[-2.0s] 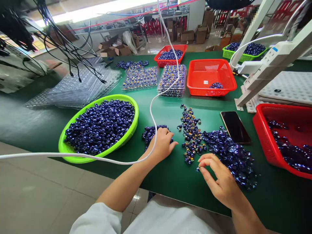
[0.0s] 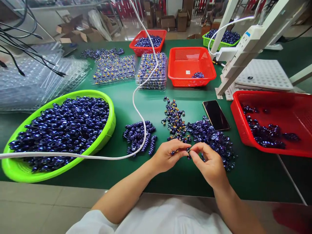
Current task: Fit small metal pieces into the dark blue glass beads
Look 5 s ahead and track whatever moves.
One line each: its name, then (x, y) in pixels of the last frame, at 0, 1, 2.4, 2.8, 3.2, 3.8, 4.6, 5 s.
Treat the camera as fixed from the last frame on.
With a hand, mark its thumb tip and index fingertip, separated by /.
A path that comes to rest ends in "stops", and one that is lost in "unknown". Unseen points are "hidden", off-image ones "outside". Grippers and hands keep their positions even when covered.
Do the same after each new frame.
small blue piece with gold metal insert: (189, 156) (186, 152) (187, 152) (186, 152) (182, 152) (182, 156) (187, 156) (186, 155)
dark blue bead shell: (188, 150) (183, 147) (186, 149) (186, 150) (181, 145) (181, 147) (183, 148) (186, 150)
left hand: (188, 154)/(191, 148) (186, 148)/(187, 146) (187, 153)/(190, 145) (189, 154)/(192, 149) (181, 144)/(184, 143) (183, 146)/(185, 145) (186, 150)/(186, 146) (186, 152)/(187, 148)
right hand: (192, 152)/(191, 153) (193, 151)/(190, 149) (189, 150)/(188, 151) (189, 149)/(192, 152) (186, 159)/(187, 153) (187, 157)/(181, 154) (192, 156)/(189, 153) (192, 155)/(188, 152)

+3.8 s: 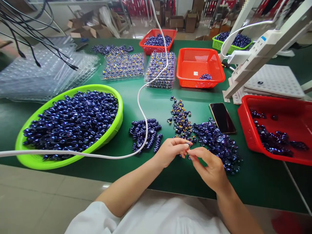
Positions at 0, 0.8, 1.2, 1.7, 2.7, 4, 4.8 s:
small blue piece with gold metal insert: (189, 156) (194, 156) (194, 155) (193, 154) (192, 154) (190, 145) (188, 148)
dark blue bead shell: (189, 147) (191, 148) (193, 150) (193, 150) (195, 151) (190, 141) (192, 145)
left hand: (191, 146)/(192, 145) (194, 150)/(193, 146) (194, 152)/(194, 149) (192, 152)/(195, 150) (195, 152)/(194, 150) (188, 145)/(190, 142) (191, 146)/(191, 141)
right hand: (193, 157)/(188, 153) (199, 157)/(197, 153) (199, 156)/(197, 152) (198, 155)/(195, 153) (197, 152)/(195, 153) (203, 144)/(203, 146) (196, 151)/(195, 146)

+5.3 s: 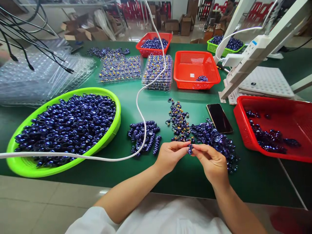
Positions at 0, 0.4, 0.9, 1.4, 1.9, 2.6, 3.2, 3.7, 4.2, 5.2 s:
small blue piece with gold metal insert: (190, 151) (191, 152) (192, 153) (193, 155) (197, 155) (196, 155) (198, 156) (195, 159) (195, 156) (192, 170)
dark blue bead shell: (190, 147) (192, 148) (193, 148) (194, 150) (194, 150) (195, 150) (195, 151) (194, 154) (194, 150) (192, 162)
dark blue bead cap: (191, 148) (192, 148) (193, 149) (194, 150) (195, 149) (195, 150) (195, 151) (195, 154) (195, 150) hidden
left hand: (192, 149)/(191, 143) (188, 149)/(192, 145) (189, 150)/(194, 145) (190, 151)/(195, 147) (194, 155)/(197, 149) (190, 151)/(195, 148) (194, 156)/(197, 150) (191, 156)/(198, 153) (193, 152)/(192, 150) (192, 161)/(188, 166)
right hand: (194, 152)/(193, 147) (195, 152)/(193, 147) (196, 152)/(195, 148) (197, 155)/(197, 151) (195, 152)/(194, 145) (197, 152)/(198, 149) (197, 151)/(197, 149) (196, 153)/(196, 152) (198, 153)/(195, 149) (193, 166)/(187, 163)

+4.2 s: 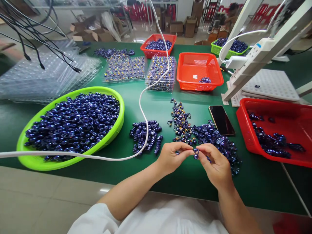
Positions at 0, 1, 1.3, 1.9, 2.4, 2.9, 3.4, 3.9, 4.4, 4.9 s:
small blue piece with gold metal insert: (196, 157) (193, 171) (191, 164) hidden hidden hidden hidden (190, 161) hidden hidden
dark blue bead shell: (195, 151) (193, 162) (194, 157) (189, 155) (189, 155) (190, 155) (192, 151) (192, 156) (184, 161) hidden
left hand: (194, 152)/(193, 151) (193, 161)/(188, 166) (192, 156)/(189, 161) (197, 166)/(193, 147) (198, 166)/(198, 156) (198, 163)/(197, 151) (193, 151)/(188, 152) (192, 153)/(188, 159) (187, 160)/(180, 164) (96, 117)/(90, 113)
right hand: (199, 154)/(196, 149) (194, 166)/(188, 163) (195, 160)/(190, 155) (192, 158)/(187, 153) (191, 158)/(188, 155) (191, 156)/(189, 153) (193, 154)/(190, 148) (192, 157)/(190, 156) (187, 164)/(184, 151) (204, 148)/(199, 142)

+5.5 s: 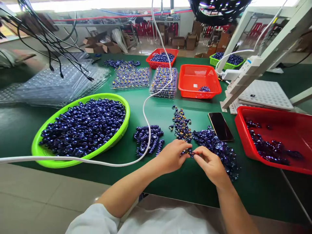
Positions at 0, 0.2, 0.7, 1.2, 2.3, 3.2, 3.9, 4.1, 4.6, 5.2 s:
small blue piece with gold metal insert: (191, 153) (193, 156) (194, 157) (189, 158) (187, 161) (194, 161) (191, 158) (189, 158) (191, 156) (193, 159)
left hand: (190, 155)/(194, 148) (191, 156)/(192, 153) (190, 157)/(190, 154) (190, 155)/(189, 155) (165, 141)/(163, 138) (191, 156)/(188, 151) (192, 151)/(192, 143) (188, 150)/(190, 144) (192, 153)/(196, 151) (192, 158)/(195, 151)
right hand: (194, 155)/(192, 155) (197, 156)/(195, 156) (197, 157)/(194, 157) (189, 160)/(187, 154) (192, 160)/(190, 163) (197, 160)/(194, 160) (195, 161)/(193, 160) (193, 162)/(190, 160) (196, 155)/(194, 157) (195, 154)/(194, 156)

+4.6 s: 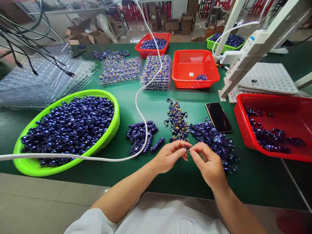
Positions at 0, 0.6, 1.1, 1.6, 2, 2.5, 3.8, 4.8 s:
left hand: (188, 150)/(192, 148) (188, 155)/(192, 147) (189, 155)/(191, 149) (190, 153)/(193, 147) (187, 148)/(187, 145) (186, 151)/(185, 149) (185, 151)/(186, 150) (184, 151)/(189, 147)
right hand: (193, 152)/(191, 153) (191, 150)/(191, 152) (191, 150)/(191, 153) (190, 149)/(190, 150) (192, 150)/(191, 148) (187, 158)/(183, 154) (190, 159)/(179, 158) (192, 154)/(187, 150)

